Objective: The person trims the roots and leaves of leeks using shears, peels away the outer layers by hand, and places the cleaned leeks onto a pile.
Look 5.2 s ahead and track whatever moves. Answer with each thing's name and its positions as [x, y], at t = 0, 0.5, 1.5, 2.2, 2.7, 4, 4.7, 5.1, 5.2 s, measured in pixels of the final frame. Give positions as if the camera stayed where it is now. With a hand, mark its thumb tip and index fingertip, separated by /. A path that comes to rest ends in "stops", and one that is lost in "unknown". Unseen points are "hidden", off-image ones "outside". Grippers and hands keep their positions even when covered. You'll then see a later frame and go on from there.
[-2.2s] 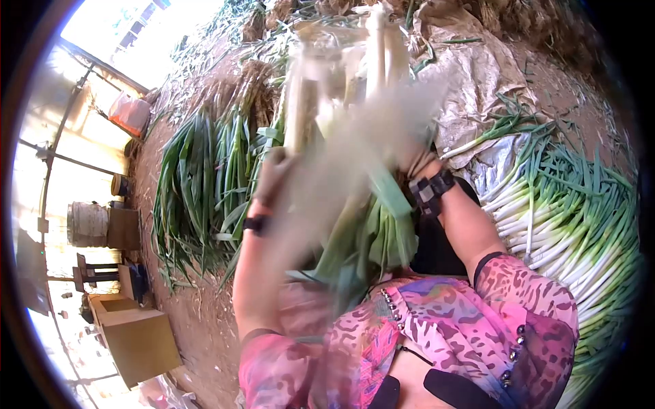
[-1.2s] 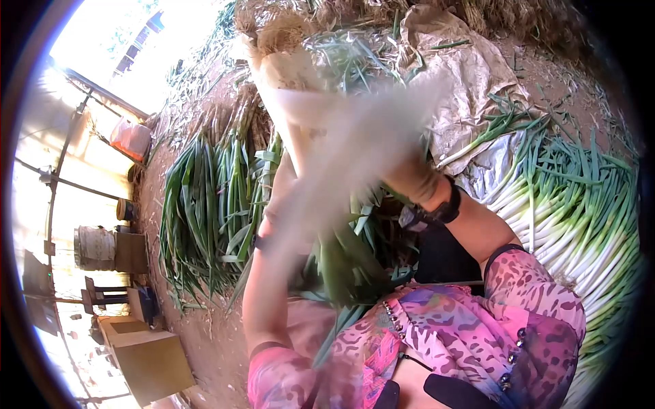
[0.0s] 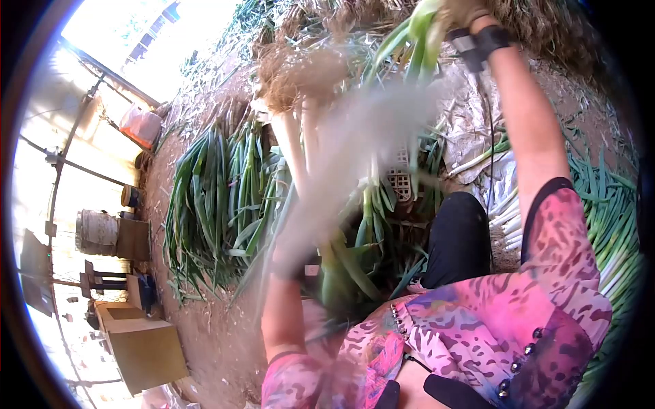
bunch of peeled leeks: [315, 189] [263, 186] [164, 238] [467, 216] [601, 296] hidden hidden hidden hidden
handful of loose leek leaves: hidden [314, 152] [295, 83] hidden hidden hidden hidden hidden hidden
torn leek stalk with outer leaves: hidden hidden hidden hidden hidden [425, 210] [367, 167] [382, 134] [372, 133]
left hand: [335, 221]/[334, 201] [226, 161]/[238, 114] [107, 213]/[115, 203] [438, 215]/[447, 215] [584, 286]/[597, 257] [413, 235]/[411, 231] [381, 186]/[368, 187] [393, 166]/[389, 164] [387, 158]/[382, 157]
right hand: [381, 28]/[381, 17] [326, 217]/[322, 217] [280, 122]/[267, 105] [476, 229]/[463, 227] [622, 293]/[623, 294] [588, 345]/[585, 359] [472, 186]/[471, 172] [382, 161]/[382, 153] [376, 146]/[378, 144]

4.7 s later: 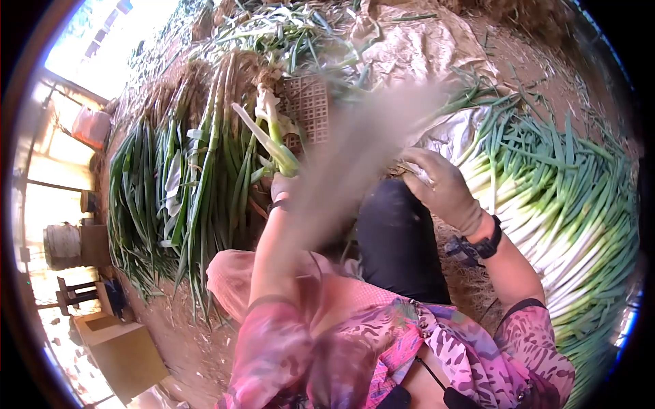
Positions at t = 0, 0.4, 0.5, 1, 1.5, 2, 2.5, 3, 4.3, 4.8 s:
torn leek stalk with outer leaves: [278, 151] [285, 107] [270, 108] [414, 11] [297, 29] outside [200, 85] outside hidden hidden
long thick leek: [249, 153] [249, 153] [249, 153] [258, 143] [251, 141] [216, 168] [203, 166] [201, 162] [162, 175] [167, 180]
left hand: [297, 175]/[284, 176] [299, 150]/[297, 147] [285, 140]/[283, 139] [262, 153]/[256, 144] [263, 154]/[254, 134] [221, 180]/[212, 168] [211, 185]/[202, 166] [211, 179]/[204, 163] [169, 163]/[176, 153] [168, 162]/[179, 156]
right hand: [409, 178]/[407, 155] [284, 144]/[288, 133] [276, 125]/[283, 121] [415, 9]/outside [291, 56]/[299, 51] outside [212, 77]/[212, 68] outside [167, 130]/[177, 120] [190, 154]/[196, 143]

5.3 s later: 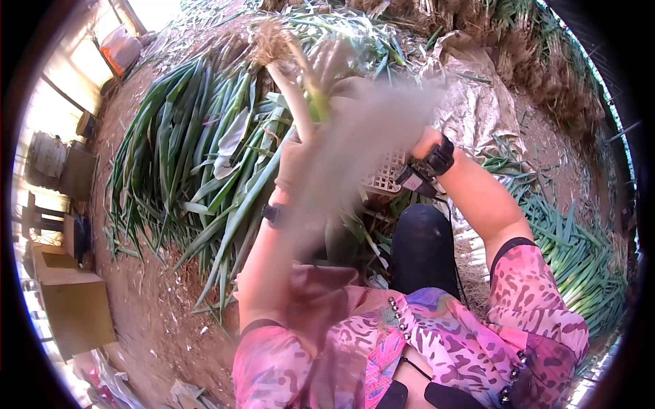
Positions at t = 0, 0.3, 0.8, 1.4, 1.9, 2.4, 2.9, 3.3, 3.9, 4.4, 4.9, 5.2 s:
long thick leek: [309, 141] [314, 140] [312, 143] [315, 132] [352, 156] [486, 134] [619, 280] [562, 342] [527, 362] hidden hidden hidden
slender leek: [320, 104] [333, 103] [331, 105] [338, 102] hidden hidden hidden hidden hidden hidden hidden hidden
left hand: [331, 124]/[335, 126] [342, 133]/[345, 132] [329, 126]/[329, 128] [349, 116]/[353, 121] [391, 157]/[387, 157] [351, 187]/[347, 183] [314, 193]/[312, 189] [359, 234]/[360, 233] [359, 269]/[359, 264] [368, 269]/[368, 264] [369, 272]/[369, 267] [370, 273]/[372, 269]
right hand: [340, 110]/[334, 99] [344, 110]/[345, 103] [344, 114]/[347, 112] [308, 73]/[320, 46] [365, 99]/[354, 95] [578, 101]/[578, 85] [606, 317]/[609, 322] [532, 348]/[525, 355] [508, 374]/[495, 374] [484, 361]/[473, 351] [499, 388]/[492, 378] [493, 377]/[487, 366]

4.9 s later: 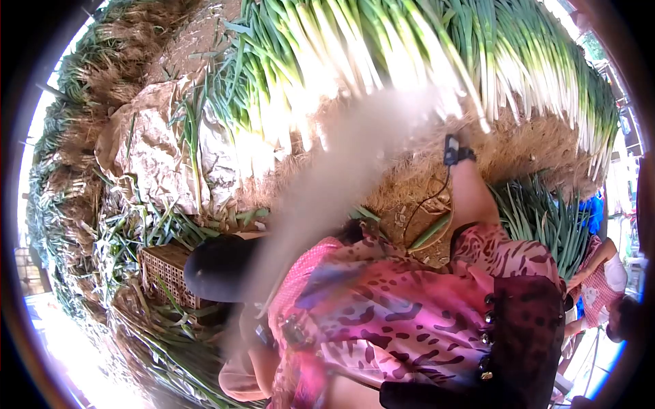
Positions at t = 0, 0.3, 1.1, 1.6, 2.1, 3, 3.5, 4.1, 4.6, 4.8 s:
metal trimming tool with hose: hidden hidden [197, 356] [173, 377] [170, 359] [181, 343] [179, 345] [188, 354] [169, 335] [174, 337]
leek with roots: hidden hidden hidden hidden hidden [163, 343] [160, 346] [167, 362] [172, 348] [169, 348]
left hand: [265, 311]/[263, 306] [265, 311]/[263, 306] [189, 349]/[181, 346] [194, 378]/[189, 367] [186, 368]/[189, 360] [184, 344]/[182, 337] [187, 351]/[183, 342] [199, 367]/[198, 356] [211, 350]/[204, 342] [206, 350]/[205, 342]
right hand: [465, 114]/[447, 120] [444, 123]/[426, 129] [189, 279]/[192, 271] [201, 378]/[207, 367] [189, 369]/[184, 357] [189, 354]/[182, 336] [184, 354]/[177, 339] [196, 362]/[186, 346] [175, 340]/[165, 325] [184, 344]/[174, 331]

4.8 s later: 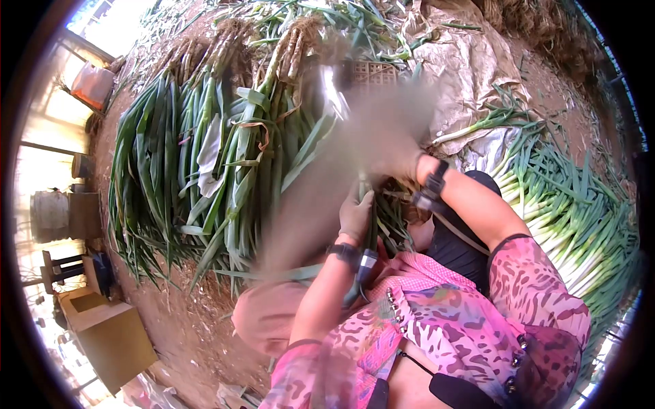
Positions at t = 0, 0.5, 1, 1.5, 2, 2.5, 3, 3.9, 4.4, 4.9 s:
metal trimming tool with hose: [368, 145] [413, 229] [393, 175] [389, 170] [389, 189] [391, 206] [387, 197] [373, 150] [385, 186] [382, 185]
leek with roots: [350, 138] [365, 149] [381, 149] [373, 142] [373, 142] hidden hidden hidden hidden hidden
leek with roots: hidden [328, 119] [328, 119] [327, 117] [346, 131] [353, 138] [352, 140] [357, 136] hidden hidden
left hand: [368, 189]/[365, 182] [383, 189]/[384, 183] [395, 200]/[389, 189] [346, 139]/[330, 123] [349, 160]/[360, 163] [361, 171]/[361, 170] [358, 169]/[359, 169] [358, 177]/[373, 182] [256, 149]/[238, 144] [313, 163]/[299, 160]
right hand: [371, 162]/[376, 146] [424, 256]/[430, 221] [397, 190]/[401, 165] [389, 185]/[399, 167] [392, 211]/[398, 195] [399, 234]/[407, 215] [388, 216]/[398, 199] [368, 159]/[374, 146] [388, 207]/[397, 191] [375, 199]/[378, 174]

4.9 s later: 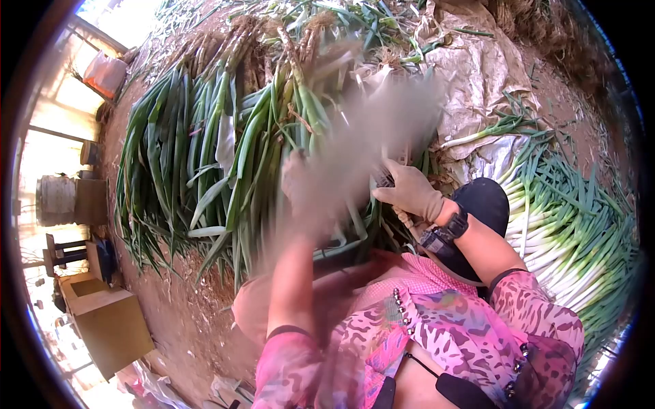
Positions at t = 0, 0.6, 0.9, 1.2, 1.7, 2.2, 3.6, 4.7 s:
metal trimming tool with hose: [383, 178] [394, 197] [392, 207] [381, 170] [394, 184] [387, 144] [386, 179] [392, 188]
leek with roots: [309, 112] [344, 124] [351, 131] [355, 129] [362, 132] [364, 130] hidden hidden
leek with roots: hidden hidden hidden hidden hidden hidden [306, 117] [361, 122]
left hand: [319, 154]/[306, 151] [366, 187]/[361, 180] [372, 187]/[370, 181] [380, 190]/[375, 182] [373, 180]/[374, 185] [363, 179]/[369, 182] [341, 172]/[336, 171] [386, 182]/[374, 170]
right hand: [375, 191]/[380, 168] [395, 219]/[400, 198] [400, 233]/[407, 213] [377, 179]/[384, 164] [391, 198]/[401, 183] [371, 139]/[378, 142] [384, 196]/[391, 186] [390, 209]/[398, 189]

